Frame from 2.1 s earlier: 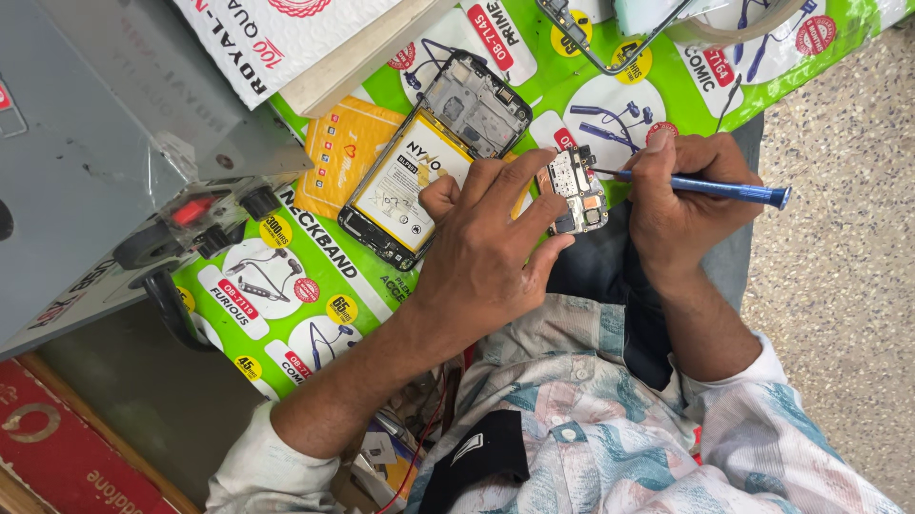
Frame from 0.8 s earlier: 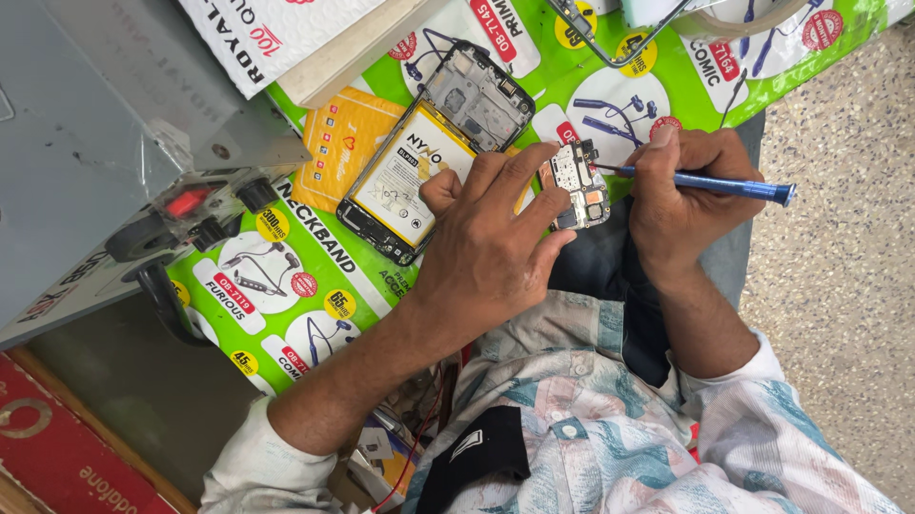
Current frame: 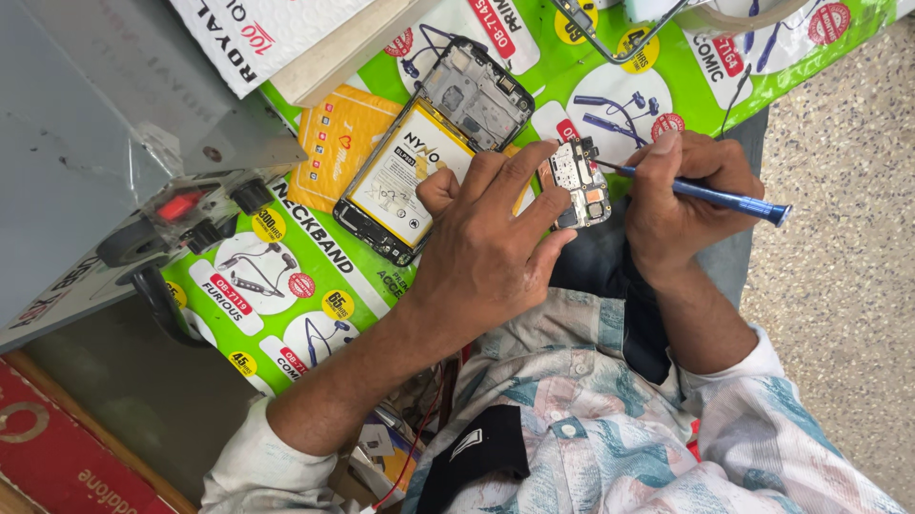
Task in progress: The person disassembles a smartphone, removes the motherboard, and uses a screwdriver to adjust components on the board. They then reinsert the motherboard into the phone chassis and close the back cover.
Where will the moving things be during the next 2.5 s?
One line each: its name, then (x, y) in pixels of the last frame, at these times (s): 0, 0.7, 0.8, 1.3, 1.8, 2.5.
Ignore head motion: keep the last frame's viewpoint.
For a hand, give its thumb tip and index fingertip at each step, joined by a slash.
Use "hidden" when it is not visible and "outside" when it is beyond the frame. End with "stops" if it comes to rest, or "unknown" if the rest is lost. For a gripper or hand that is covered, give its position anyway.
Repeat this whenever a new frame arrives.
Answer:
blue precision screwdriver: (693, 190) (708, 174) (713, 169) (717, 132) (777, 141) (693, 187)
left hand: (563, 247)/(565, 202) (563, 244)/(563, 201) (562, 245)/(564, 202) (564, 244)/(563, 203) (572, 237)/(560, 215) (564, 235)/(560, 179)
right hand: (668, 137)/(672, 169) (665, 124)/(671, 169) (667, 121)/(677, 171) (661, 110)/(674, 158) (739, 104)/(733, 118) (605, 176)/(656, 181)

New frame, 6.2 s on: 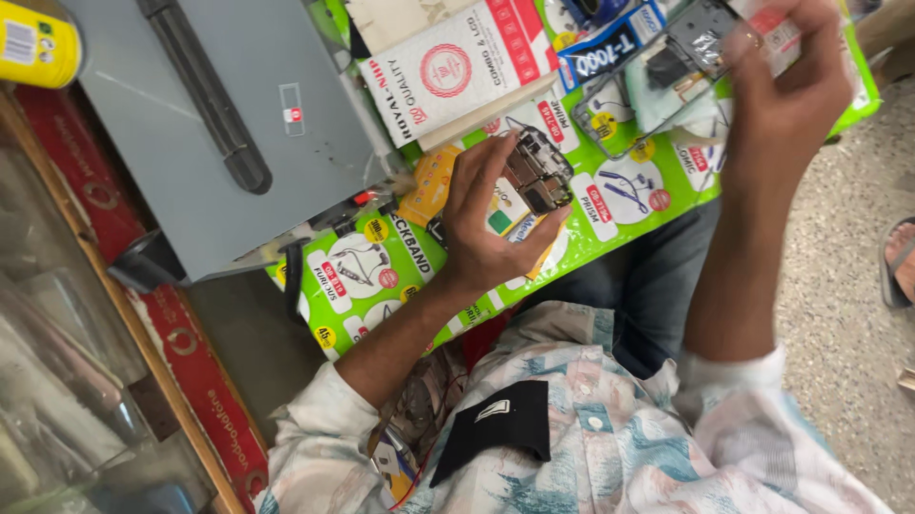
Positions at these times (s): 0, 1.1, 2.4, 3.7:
phone motherboard: (538, 174) (560, 203) (556, 201) (564, 211)
left hand: (558, 210)/(508, 134) (575, 237)/(555, 161) (509, 208)/(579, 210) (582, 252)/(555, 165)
right hand: (741, 29)/outside (589, 189)/(582, 184) (588, 187)/(598, 162) (608, 203)/(600, 178)

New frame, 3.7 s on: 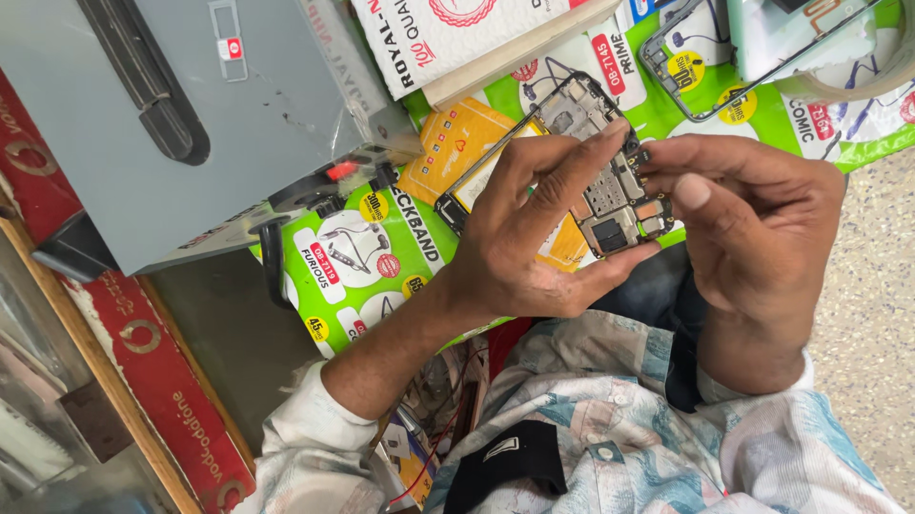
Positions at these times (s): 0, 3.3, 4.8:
phone motherboard: (620, 197) (578, 184) (561, 168)
left hand: (642, 257)/(617, 131) (621, 218)/(533, 123) (605, 215)/(506, 109)
right hand: (688, 187)/(679, 150) (833, 199)/(882, 171) unknown

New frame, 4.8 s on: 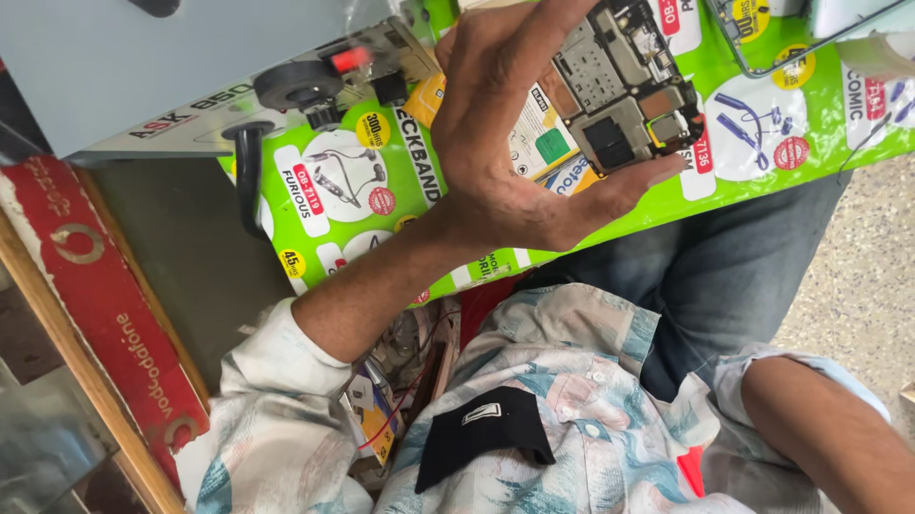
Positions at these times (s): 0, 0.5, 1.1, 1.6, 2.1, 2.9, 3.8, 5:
phone motherboard: (623, 91) (622, 99) (631, 103) (589, 101) (682, 156) (574, 35) (619, 69) (722, 97)
smartphone chassis with battery: (550, 121) (550, 121) (550, 121) (550, 121) (550, 121) (550, 121) (550, 121) (601, 97)
left hand: (654, 160)/outside (652, 164)/outside (666, 172)/outside (614, 189)/(550, 9) (602, 152)/(685, 61) (532, 36)/(584, 37) (579, 95)/(599, 13) (618, 154)/(610, 6)

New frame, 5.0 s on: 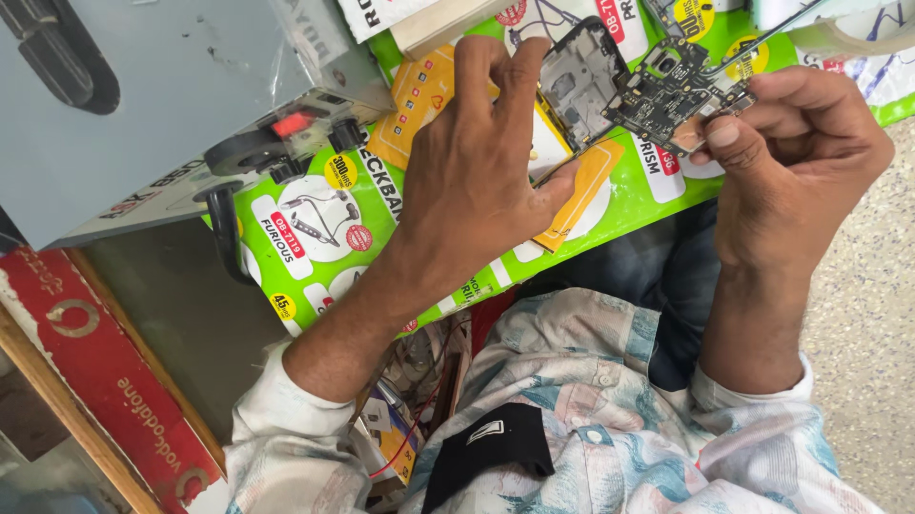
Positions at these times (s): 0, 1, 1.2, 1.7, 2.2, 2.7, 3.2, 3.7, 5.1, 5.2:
phone motherboard: (678, 97) (708, 105) (668, 115) (628, 131) (622, 136) (623, 143) (623, 141) (617, 147) (622, 161) (622, 159)
smartphone chassis with battery: (555, 114) (581, 177) (584, 179) (592, 180) (589, 184) (591, 192) (593, 190) (590, 195) (598, 207) (598, 206)
left hand: (578, 168)/(542, 32) (609, 202)/(614, 87) (598, 210)/(612, 89) (590, 211)/(617, 100) (618, 199)/(634, 97) (633, 180)/(648, 121) (624, 167)/(645, 119) (611, 171)/(642, 113) (618, 170)/(652, 129) (618, 168)/(652, 131)
right hand: (717, 115)/(756, 96) (768, 121)/(791, 116) (728, 121)/(750, 113) (688, 134)/(710, 117) (677, 135)/(697, 118) (684, 139)/(714, 137) (680, 145)/(722, 136) (662, 155)/(672, 129) (641, 203)/(661, 135) (638, 198)/(661, 134)

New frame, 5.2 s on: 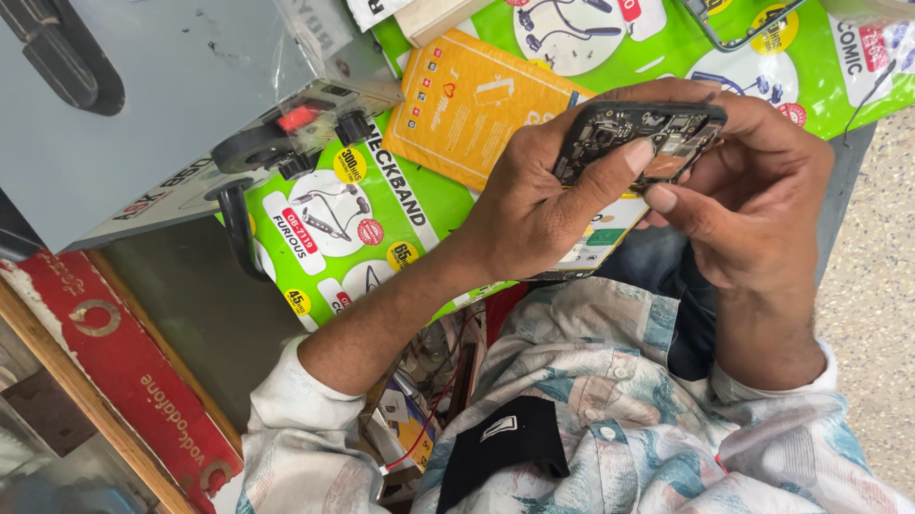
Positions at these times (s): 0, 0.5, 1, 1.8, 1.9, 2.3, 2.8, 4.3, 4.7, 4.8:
phone motherboard: (640, 143) (633, 134) (643, 136) (636, 131) (632, 130) (635, 122) (585, 69) hidden hidden hidden
smartphone chassis with battery: (615, 193) (607, 186) (611, 194) (600, 193) (597, 192) (595, 193) (578, 145) (569, 154) (540, 181) (543, 189)
left hand: (636, 153)/(672, 112) (632, 151)/(668, 103) (599, 123)/(666, 107) (562, 112)/(650, 115) (580, 98)/(647, 129) (570, 86)/(664, 79) (497, 56)/outside (546, 74)/(552, 27) (564, 131)/(531, 11) (576, 119)/(525, 15)
right hand: (657, 183)/(681, 115) (644, 167)/(665, 123) (632, 178)/(649, 128) (608, 172)/(625, 116) (600, 172)/(619, 107) (605, 176)/(633, 103) (520, 260)/(689, 121) (642, 200)/(561, 147) (613, 238)/(562, 173) (633, 193)/(583, 168)

